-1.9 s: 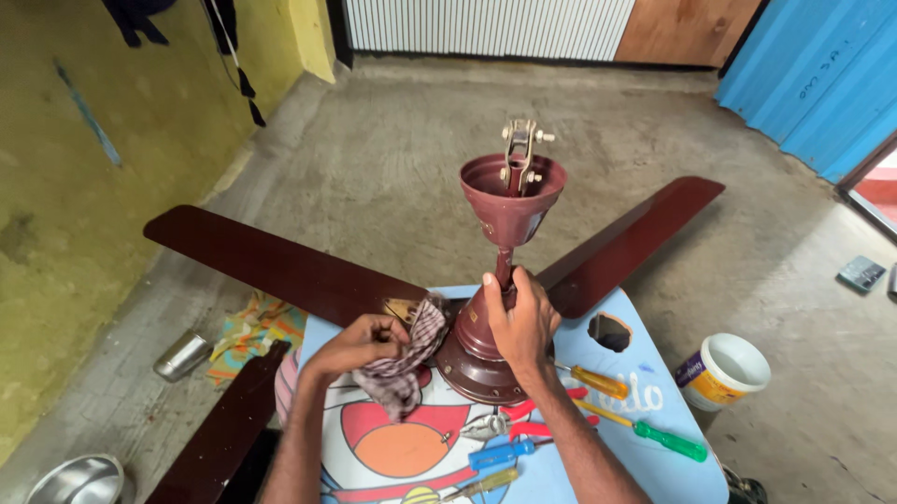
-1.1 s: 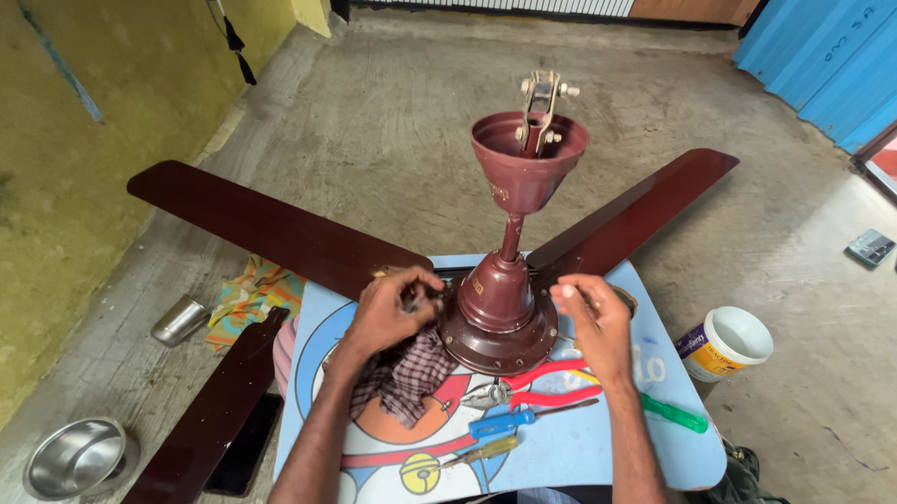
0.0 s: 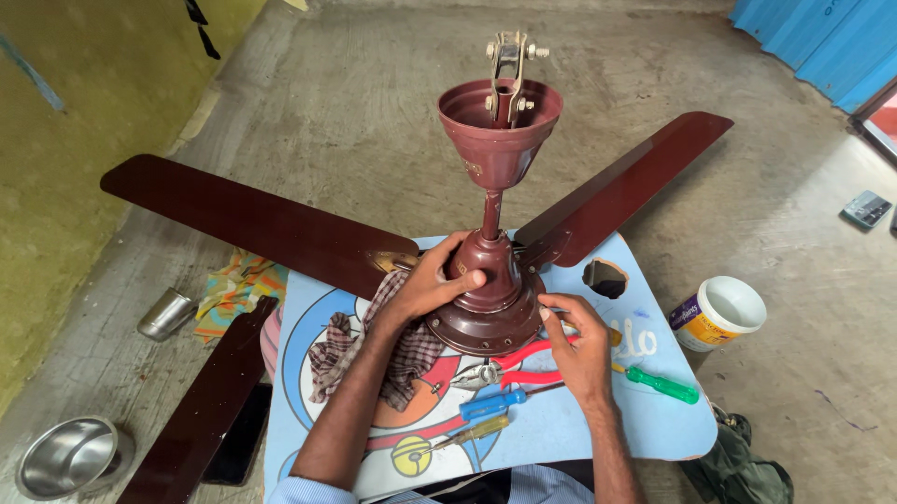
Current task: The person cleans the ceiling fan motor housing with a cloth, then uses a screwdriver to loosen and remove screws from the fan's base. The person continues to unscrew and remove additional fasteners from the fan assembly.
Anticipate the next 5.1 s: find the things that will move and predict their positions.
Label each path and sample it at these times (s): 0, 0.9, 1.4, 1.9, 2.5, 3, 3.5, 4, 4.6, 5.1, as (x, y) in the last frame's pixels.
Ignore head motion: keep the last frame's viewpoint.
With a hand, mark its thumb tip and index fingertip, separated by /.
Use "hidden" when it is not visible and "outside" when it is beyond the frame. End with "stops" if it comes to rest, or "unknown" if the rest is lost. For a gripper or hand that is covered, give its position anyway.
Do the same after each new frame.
amber-handled flat screwdriver: (582, 318) (582, 318) (582, 318) (587, 313) (548, 283) (538, 289) (529, 296) (529, 304) (527, 294) (537, 304)
left hand: (486, 278)/(484, 236) (492, 297)/(465, 232) (489, 295)/(457, 231) (499, 298)/(459, 234) (497, 299)/(456, 234) (570, 378)/(588, 356) outside outside outside (485, 261)/(461, 217)
right hand: (544, 312)/(541, 296) (549, 366)/(528, 349) (572, 318)/(572, 304) (586, 325)/(581, 311) (537, 293)/(533, 274) (493, 302)/(520, 265) (498, 305)/(522, 273) (498, 306)/(523, 272) (489, 305)/(516, 274) (511, 296)/(524, 272)

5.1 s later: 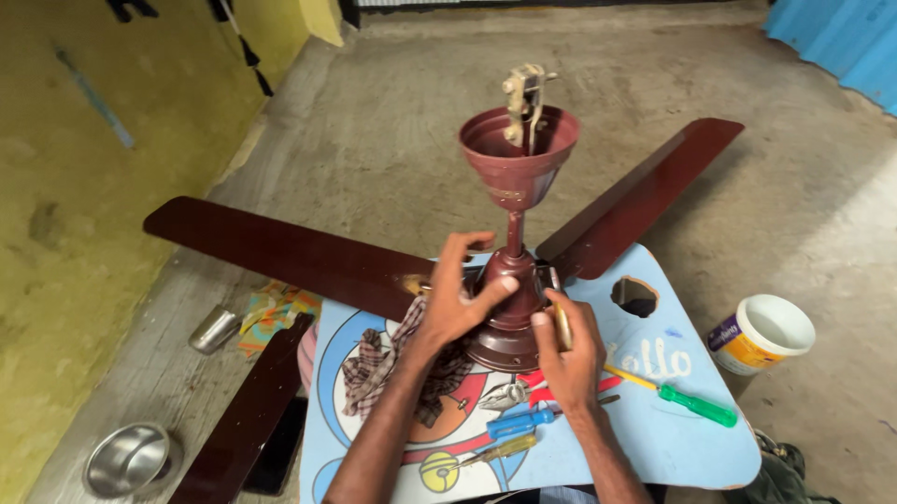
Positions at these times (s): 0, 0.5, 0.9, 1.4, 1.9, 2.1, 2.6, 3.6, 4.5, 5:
amber-handled flat screwdriver: (562, 323) (585, 335) (576, 349) (570, 356) (570, 355) (570, 355) (569, 355) (570, 354) (579, 353) (571, 357)
left hand: (510, 281)/(486, 239) (508, 293)/(492, 249) (497, 285)/(490, 245) (518, 307)/(493, 249) (518, 307)/(493, 249) (518, 306)/(492, 250) (519, 307)/(493, 250) (519, 305)/(493, 250) (526, 311)/(489, 253) (528, 311)/(491, 254)
right hand: (538, 314)/(551, 290) (570, 333)/(582, 314) (563, 346)/(571, 328) (558, 354)/(566, 338) stops

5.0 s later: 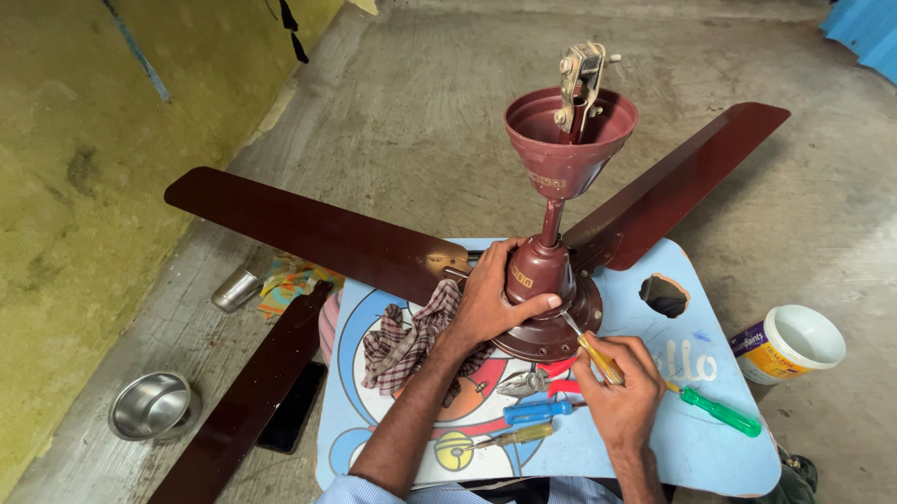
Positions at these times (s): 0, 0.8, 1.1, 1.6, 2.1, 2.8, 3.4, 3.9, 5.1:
left hand: (557, 304)/(524, 241) (560, 307)/(521, 242) (562, 306)/(521, 242) (565, 303)/(518, 240) (565, 302)/(518, 241) (532, 276)/(526, 245) (549, 295)/(525, 248) stops

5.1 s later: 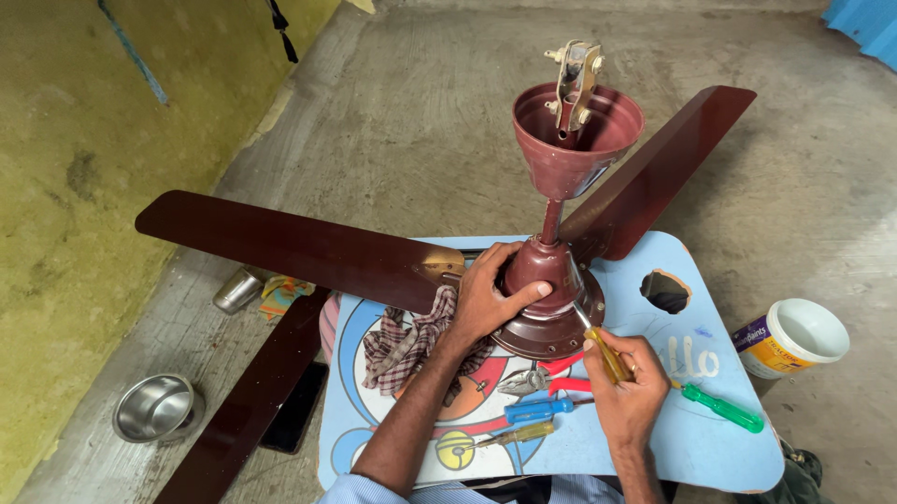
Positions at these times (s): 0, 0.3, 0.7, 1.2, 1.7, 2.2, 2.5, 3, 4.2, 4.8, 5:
amber-handled flat screwdriver: (604, 349) (600, 348) (601, 350) (644, 358) (633, 335) (628, 315) (621, 302) (623, 300) (614, 300) stops
right hand: (591, 347)/(600, 337) (589, 346)/(598, 337) (587, 346)/(598, 329) (624, 350)/(644, 339) (629, 346)/(649, 327) (622, 309)/(644, 300) (615, 293)/(636, 282) (612, 290)/(635, 282) (600, 292)/(618, 286) (598, 296)/(617, 291) (595, 294)/(612, 291)

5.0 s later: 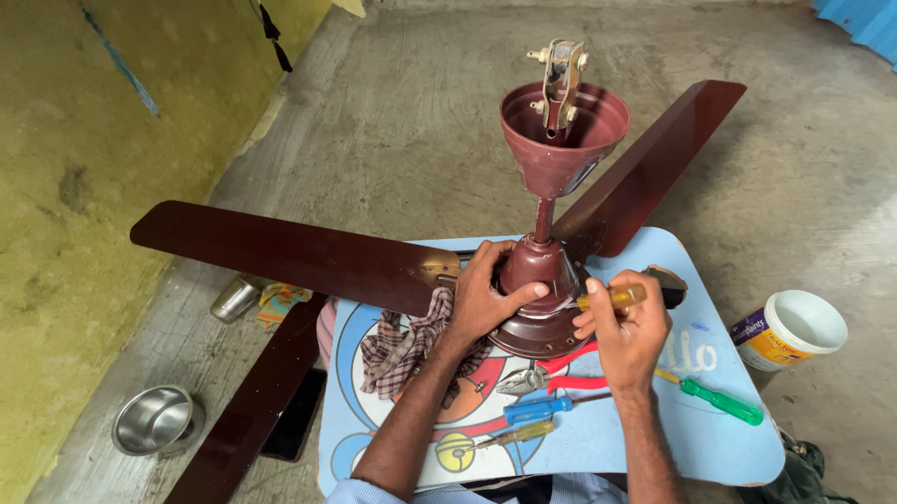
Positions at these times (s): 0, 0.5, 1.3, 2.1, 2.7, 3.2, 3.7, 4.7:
amber-handled flat screwdriver: (611, 298) (613, 315) (605, 353) (613, 346) (611, 347) (608, 347) (613, 347) (615, 343)
right hand: (591, 291)/(608, 287) (605, 299)/(622, 297) (569, 324)/(586, 323) (576, 318)/(590, 320) stops

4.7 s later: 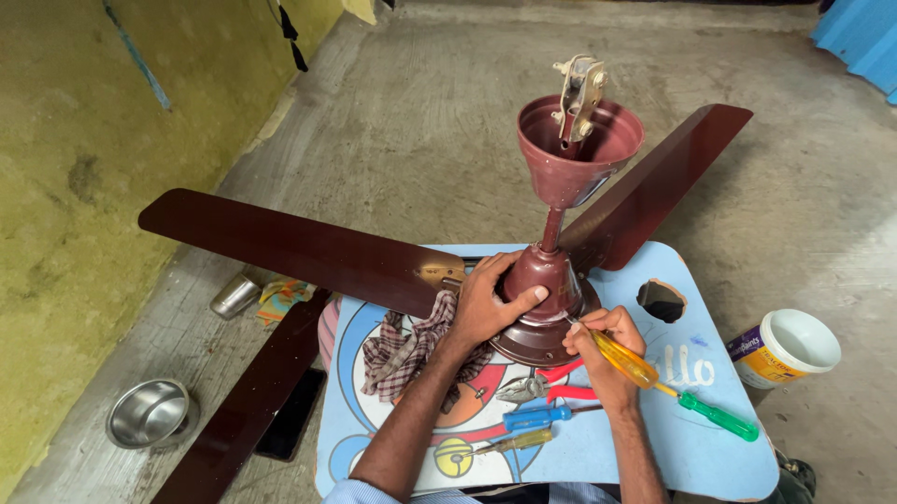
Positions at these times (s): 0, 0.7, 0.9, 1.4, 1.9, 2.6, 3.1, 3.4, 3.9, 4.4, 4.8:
amber-handled flat screwdriver: (615, 356) (610, 359) (604, 364) (609, 361) (612, 362) (609, 365) (610, 360) (609, 355) (608, 348) (598, 348) (601, 349)
right hand: (577, 326)/(592, 330) (570, 330)/(584, 333) (566, 333)/(581, 336) (573, 329)/(587, 333) (574, 329)/(588, 332) (572, 334)/(587, 336) (569, 336)/(584, 333) (563, 334)/(577, 330) (560, 331)/(572, 329) stops

